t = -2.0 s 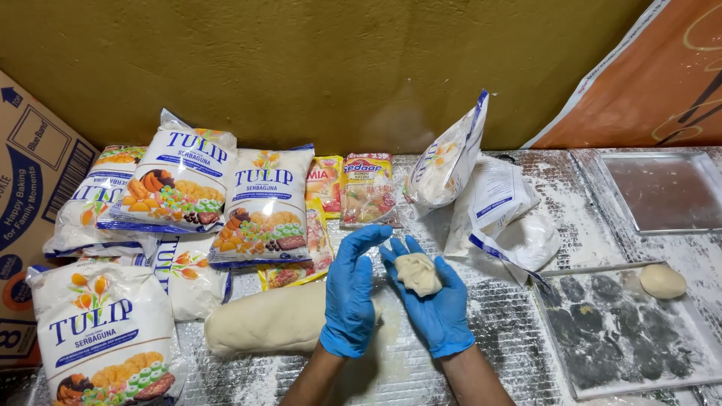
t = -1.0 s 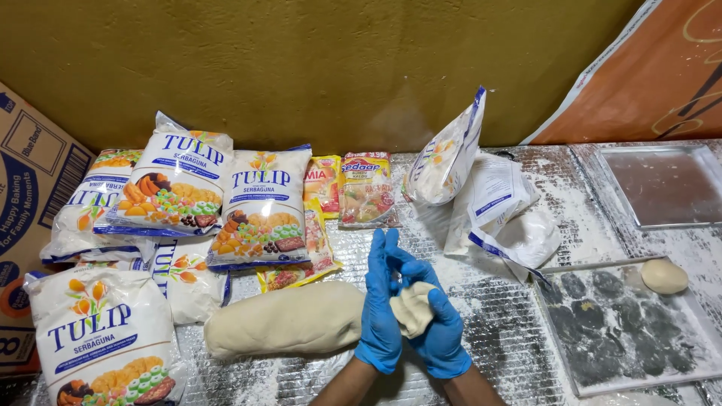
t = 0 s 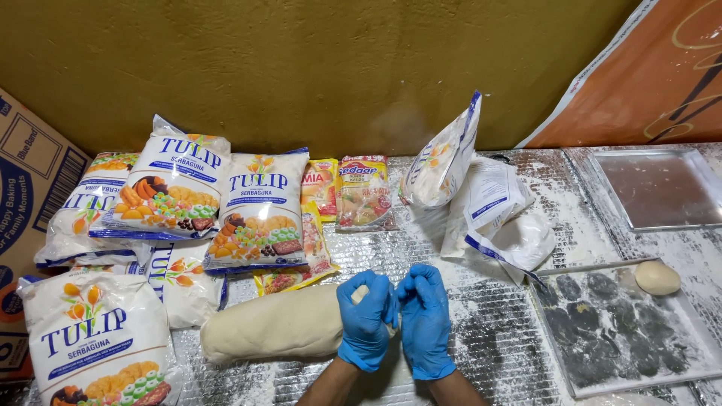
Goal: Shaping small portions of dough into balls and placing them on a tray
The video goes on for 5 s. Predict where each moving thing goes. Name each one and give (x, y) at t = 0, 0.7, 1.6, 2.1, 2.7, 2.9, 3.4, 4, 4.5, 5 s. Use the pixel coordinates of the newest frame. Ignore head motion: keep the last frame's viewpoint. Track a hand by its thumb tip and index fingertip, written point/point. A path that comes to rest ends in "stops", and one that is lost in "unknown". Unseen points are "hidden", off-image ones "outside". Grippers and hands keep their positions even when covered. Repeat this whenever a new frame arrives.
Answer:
portion of dough: (363, 299) (424, 286) (423, 314) (419, 289) (378, 293) (393, 282) (389, 301) (370, 289) (383, 294) (387, 294)
small scrap of dough: hidden hidden hidden hidden hidden hidden hidden hidden (354, 272) (327, 267)
left hand: (385, 276)/(383, 315) (445, 312)/(429, 249) (407, 285)/(403, 243) (399, 277)/(390, 237) (330, 270)/(351, 229) (405, 295)/(396, 235) (427, 308)/(429, 261) (397, 271)/(418, 271) (383, 257)/(408, 253) (348, 244)/(384, 243)
right hand: (417, 280)/(412, 272) (430, 259)/(396, 242) (445, 260)/(435, 295) (434, 273)/(421, 233) (389, 301)/(372, 270) (404, 291)/(387, 258) (396, 302)/(391, 277) (395, 294)/(375, 270) (382, 292)/(377, 262) (372, 293)/(380, 288)

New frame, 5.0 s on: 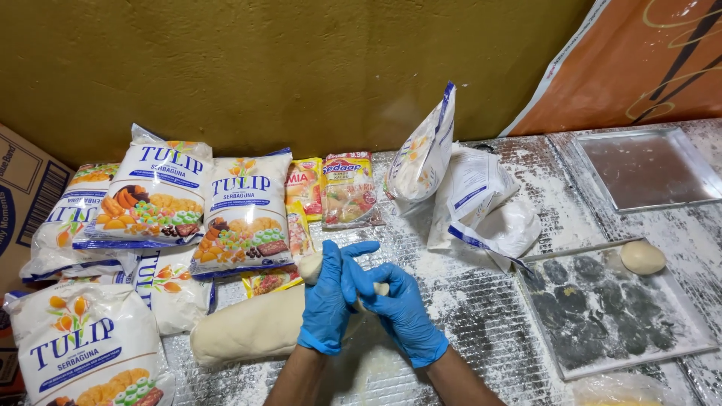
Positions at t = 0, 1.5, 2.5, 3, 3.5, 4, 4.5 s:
portion of dough: (375, 291) (390, 276) (396, 276) (390, 273) (384, 271) (377, 268) hidden
small scrap of dough: (310, 267) (328, 276) (339, 308) stops
left hand: (333, 244)/(370, 241) (351, 278)/(350, 260) (351, 255)/(362, 224) (427, 297)/(415, 244) (356, 275)/(376, 307) (372, 271)/(378, 244) (433, 300)/(418, 242)
right hand: (360, 291)/(368, 285) (398, 275)/(398, 263) (405, 280)/(404, 256) (444, 263)/(393, 243) (431, 262)/(386, 244) (403, 263)/(368, 247) (417, 251)/(388, 245)

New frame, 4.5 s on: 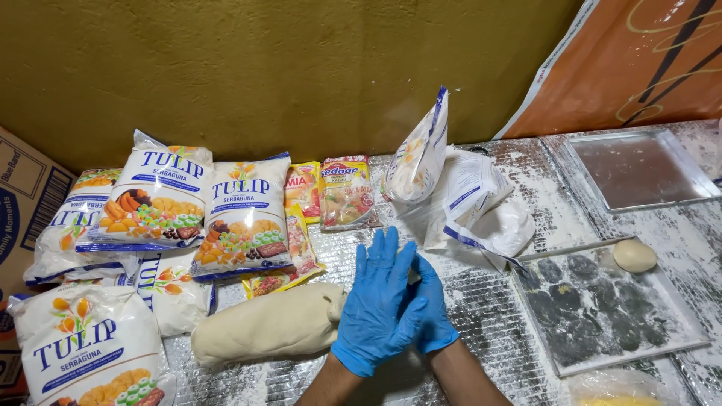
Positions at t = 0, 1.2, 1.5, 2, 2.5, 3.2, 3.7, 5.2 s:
portion of dough: hidden (418, 285) (404, 295) (417, 286) (381, 288) (411, 267) (398, 273) (415, 281)
left hand: (427, 297)/(413, 241) (376, 263)/(389, 248) (361, 267)/(383, 242) (431, 288)/(424, 258) (414, 279)/(398, 287) (424, 295)/(416, 254) (381, 269)/(378, 233) (417, 308)/(418, 247)
right hand: (413, 251)/(384, 246) (437, 250)/(411, 281) (426, 263)/(399, 253) (437, 255)/(443, 239) (424, 257)/(417, 244) (413, 245)/(374, 242) (406, 267)/(387, 244) (426, 268)/(410, 245)

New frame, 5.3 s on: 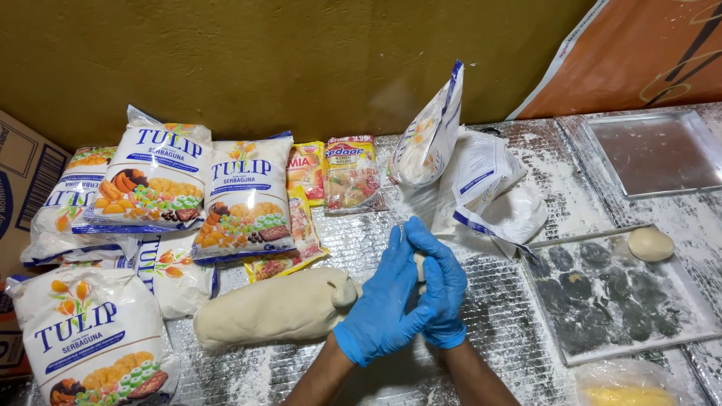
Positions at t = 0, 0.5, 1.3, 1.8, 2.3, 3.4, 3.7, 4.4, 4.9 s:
portion of dough: (420, 268) (428, 277) (422, 264) (375, 249) (351, 240) (380, 241) (368, 238) (388, 264) (390, 290)
left hand: (439, 296)/(420, 232) (394, 277)/(409, 232) (432, 293)/(429, 201) (388, 236)/(391, 197) (304, 219)/(357, 190) (339, 285)/(316, 183) (371, 271)/(352, 222) (368, 253)/(382, 239) (347, 248)/(378, 266)
right hand: (429, 262)/(416, 234) (448, 232)/(430, 259) (491, 214)/(456, 168) (436, 211)/(418, 189) (360, 266)/(367, 240) (399, 230)/(385, 221) (383, 231)/(391, 196) (403, 247)/(393, 244) (438, 238)/(402, 267)

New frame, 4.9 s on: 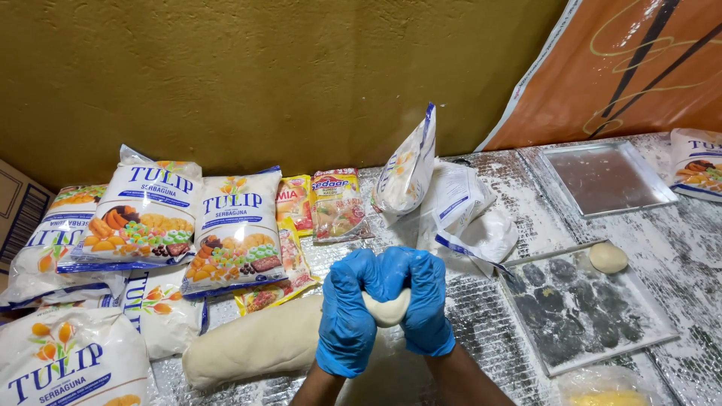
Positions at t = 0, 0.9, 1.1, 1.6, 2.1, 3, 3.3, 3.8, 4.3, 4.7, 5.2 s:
portion of dough: (387, 308) (405, 294) (397, 286) (358, 271) (362, 283) (377, 259) (343, 290) (345, 284) (342, 292) (351, 302) (340, 274)
left hand: (345, 270)/(373, 286) (434, 349)/(435, 268) (427, 314)/(418, 250) (396, 290)/(362, 224) (406, 310)/(371, 216) (405, 312)/(355, 201) (302, 323)/(373, 254) (333, 349)/(356, 220) (307, 309)/(376, 267) (353, 329)/(390, 253) (271, 300)/(341, 206)
right hand: (428, 256)/(396, 286) (443, 225)/(391, 261) (430, 215)/(360, 219) (378, 258)/(357, 247) (364, 266)/(339, 259) (390, 260)/(370, 231) (345, 283)/(334, 261) (343, 266)/(329, 237) (352, 305)/(345, 261) (359, 270)/(358, 267) (347, 285)/(349, 248)

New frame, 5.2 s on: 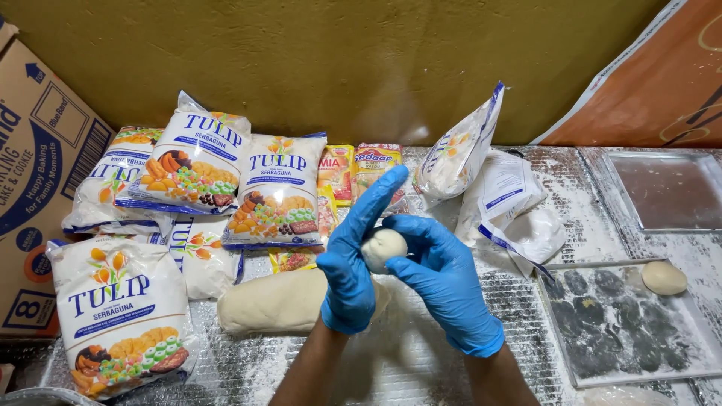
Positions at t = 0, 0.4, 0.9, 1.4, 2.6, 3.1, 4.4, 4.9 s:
portion of dough: (384, 249) (380, 263) (391, 274) (385, 261) (392, 258) (387, 265) (386, 253) (373, 261)
left hand: (320, 263)/(395, 179) (318, 270)/(410, 241) (361, 298)/(431, 232) (363, 313)/(405, 209) (357, 313)/(411, 212) (326, 300)/(397, 187) (349, 282)/(398, 202) (299, 262)/(402, 221)
right hand: (385, 261)/(391, 224) (385, 265)/(378, 243) (397, 256)/(394, 248) (399, 253)/(392, 231) (399, 266)/(400, 230) (384, 285)/(391, 234) (388, 269)/(395, 232) (373, 281)/(389, 223)

